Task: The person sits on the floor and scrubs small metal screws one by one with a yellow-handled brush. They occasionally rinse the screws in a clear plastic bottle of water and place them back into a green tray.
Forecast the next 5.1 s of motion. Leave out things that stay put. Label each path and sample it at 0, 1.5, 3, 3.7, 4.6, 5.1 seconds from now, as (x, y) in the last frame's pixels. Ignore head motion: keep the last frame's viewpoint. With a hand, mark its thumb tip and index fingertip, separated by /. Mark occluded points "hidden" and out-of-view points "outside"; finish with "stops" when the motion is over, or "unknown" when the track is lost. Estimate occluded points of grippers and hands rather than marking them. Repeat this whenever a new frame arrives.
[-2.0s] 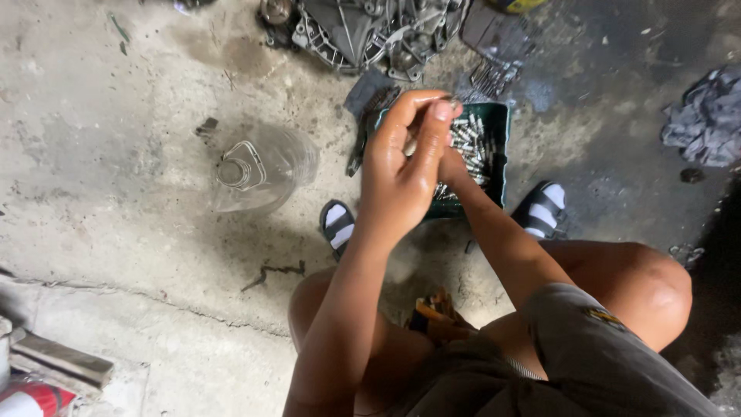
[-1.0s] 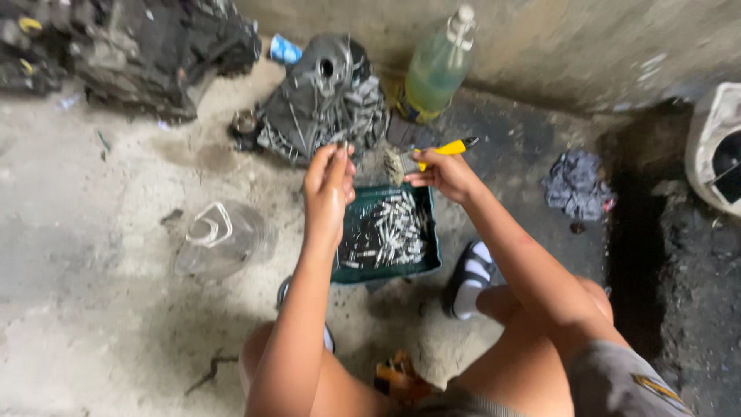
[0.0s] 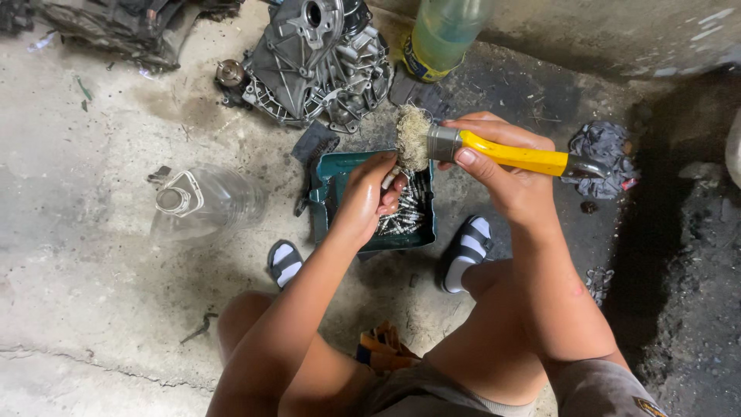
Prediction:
yellow-handled brush: (492, 152) (448, 179) (433, 182) (433, 178) (446, 171) (442, 163)
metal spark plug: (391, 177) hidden (359, 155) (356, 161) (365, 158) (358, 151)
left hand: (391, 157)/(402, 162) (377, 158)/(383, 162) (353, 137)/(372, 149) (350, 139)/(358, 172) (356, 141)/(369, 166) (346, 135)/(365, 156)
right hand: (458, 154)/(450, 130) (422, 174)/(419, 148) (412, 177)/(408, 153) (408, 176)/(406, 153) (421, 170)/(420, 140) (419, 164)/(416, 141)

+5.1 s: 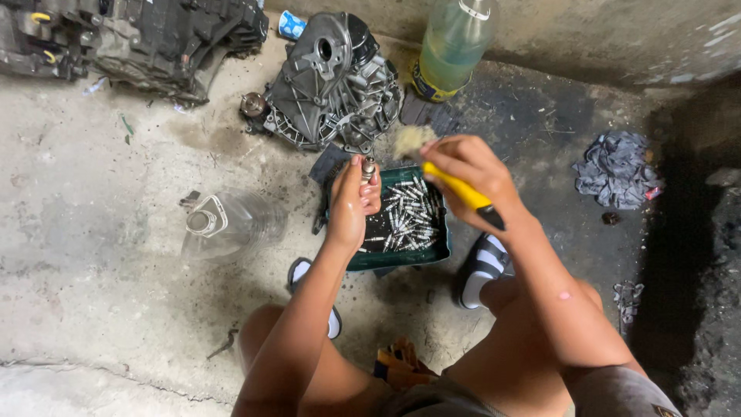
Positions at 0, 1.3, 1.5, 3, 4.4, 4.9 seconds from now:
yellow-handled brush: (446, 180) (439, 191) (429, 205) (424, 210) (467, 189) (455, 193)
left hand: (357, 157)/(375, 175) (363, 154)/(372, 160) (365, 156)/(382, 153) (368, 164)/(384, 158) (367, 155)/(379, 177) (380, 160)/(385, 171)
right hand: (424, 182)/(420, 160) (417, 189)/(412, 166) (409, 197)/(402, 178) (407, 206)/(395, 187) (435, 182)/(435, 167) (428, 181)/(425, 164)

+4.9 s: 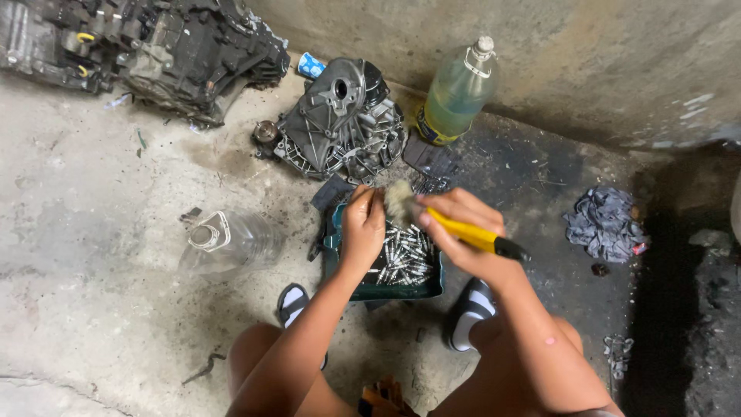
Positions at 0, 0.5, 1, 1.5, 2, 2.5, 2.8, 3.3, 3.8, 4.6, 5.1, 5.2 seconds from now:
yellow-handled brush: (454, 228) (465, 198) (474, 207) (453, 228) (425, 233) (487, 183) (502, 193) (496, 192) (495, 194) (502, 206) stops
large clear plastic bottle: (229, 242) (229, 242) (229, 242) (229, 242) (229, 242) (229, 242) (229, 242) (229, 242) (234, 243) (200, 237) (219, 226) (221, 221)
metal spark plug: (383, 208) (388, 209) (383, 216) (375, 203) (366, 190) (377, 198) (310, 206) (204, 218) (208, 225) (118, 227) hidden hidden
left hand: (384, 193)/(387, 203) (380, 194)/(382, 224) (381, 201)/(379, 226) (377, 193)/(383, 218) (359, 183)/(372, 197) (369, 188)/(383, 205) (371, 225)/(372, 223) (211, 213)/(207, 210) (214, 218)/(215, 215) (128, 206)/(132, 232) (48, 221)/(52, 245) (57, 222)/(60, 233)
right hand: (428, 215)/(427, 199) (439, 189)/(441, 171) (440, 199)/(443, 177) (431, 214)/(429, 194) (404, 223)/(402, 206) (461, 173)/(464, 159) (473, 183)/(475, 170) (473, 188)/(473, 174) (473, 192)/(472, 179) (479, 201)/(479, 187) stops

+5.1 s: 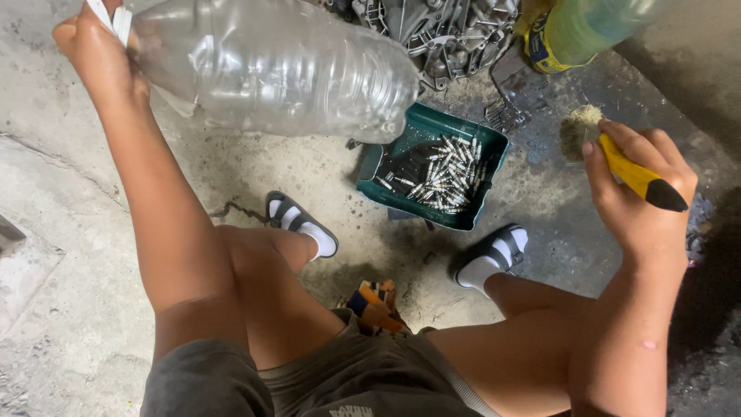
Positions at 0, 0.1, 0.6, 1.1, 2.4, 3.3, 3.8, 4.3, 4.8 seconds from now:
yellow-handled brush: (622, 166) (621, 165) (602, 157) (595, 164) (594, 169) (648, 167) (641, 149) (578, 131) (618, 135)
large clear plastic bottle: (272, 67) (275, 62) (272, 70) (203, 69) (268, 127) stops
metal spark plug: hidden hidden hidden hidden hidden hidden (405, 178) (487, 107) (486, 122)
left hand: outside/(87, 16) outside/(97, 6) outside/(161, 11) outside/(118, 55) (228, 17)/(215, 54) (395, 196)/(403, 182) (415, 171)/(414, 172) (477, 109)/(486, 106) (475, 121)/(481, 124)
right hand: (593, 144)/(604, 131) (592, 143)/(604, 130) (574, 140)/(585, 119) (571, 146)/(582, 132) (572, 157)/(581, 138) (588, 130)/(607, 114) (594, 123)/(604, 101) (546, 113)/(556, 99) (581, 105)/(597, 86)

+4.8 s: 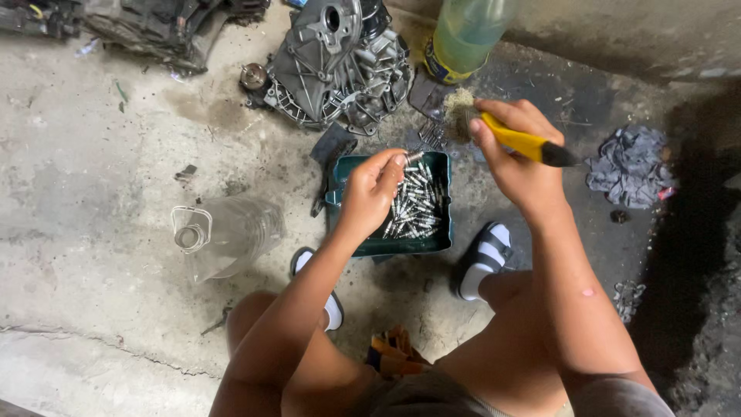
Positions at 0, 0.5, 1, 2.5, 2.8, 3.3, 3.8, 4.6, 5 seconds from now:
yellow-handled brush: (509, 138) (486, 174) (500, 156) (460, 196) (466, 192) (446, 182) (461, 151) (387, 197) (426, 142)
metal spark plug: (410, 159) (409, 152) (407, 144) (381, 154) (376, 144) (368, 130) (361, 117) (346, 108) (372, 90)
left hand: (399, 162)/(408, 161) (400, 155)/(409, 162) (398, 150)/(408, 143) (380, 147)/(383, 153) (376, 136)/(394, 134) (368, 134)/(388, 158) (343, 105)/(361, 135) (341, 96)/(345, 88) (361, 63)/(378, 98)
right hand: (468, 126)/(473, 106) (447, 160)/(449, 140) (458, 154)/(474, 127) (426, 176)/(422, 162) (431, 172)/(426, 155) (422, 173)/(410, 154) (444, 155)/(438, 130) (384, 210)/(380, 201) (413, 160)/(427, 160)

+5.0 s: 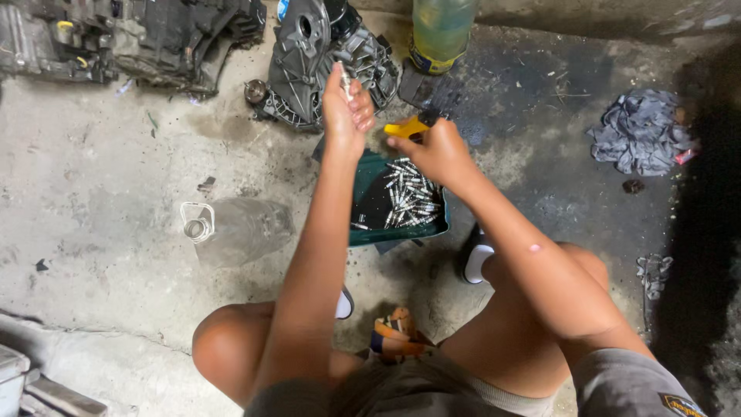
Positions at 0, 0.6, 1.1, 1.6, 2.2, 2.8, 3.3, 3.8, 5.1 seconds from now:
yellow-handled brush: (405, 127) (412, 136) (413, 137) (429, 135) (434, 125) (443, 118) (434, 118) (435, 119) (431, 201)
metal spark plug: (346, 85) (353, 115) (359, 138) (361, 130) (369, 139) (376, 148) (368, 143) hidden (349, 152)
left hand: (334, 62)/(352, 91) (363, 127)/(367, 114) (353, 130)/(358, 139) (364, 128)/(369, 134) (370, 146)/(379, 139) (370, 148)/(385, 156) (361, 141)/(370, 154) (362, 142)/(369, 151) (349, 140)/(353, 140)
right hand: (394, 146)/(410, 145) (390, 139)/(388, 119) (397, 143)/(389, 124) (385, 147)/(392, 123) (391, 141)/(406, 114) (391, 135)/(410, 108) (385, 133)/(408, 106) (386, 133)/(406, 111) (452, 221)/(445, 207)

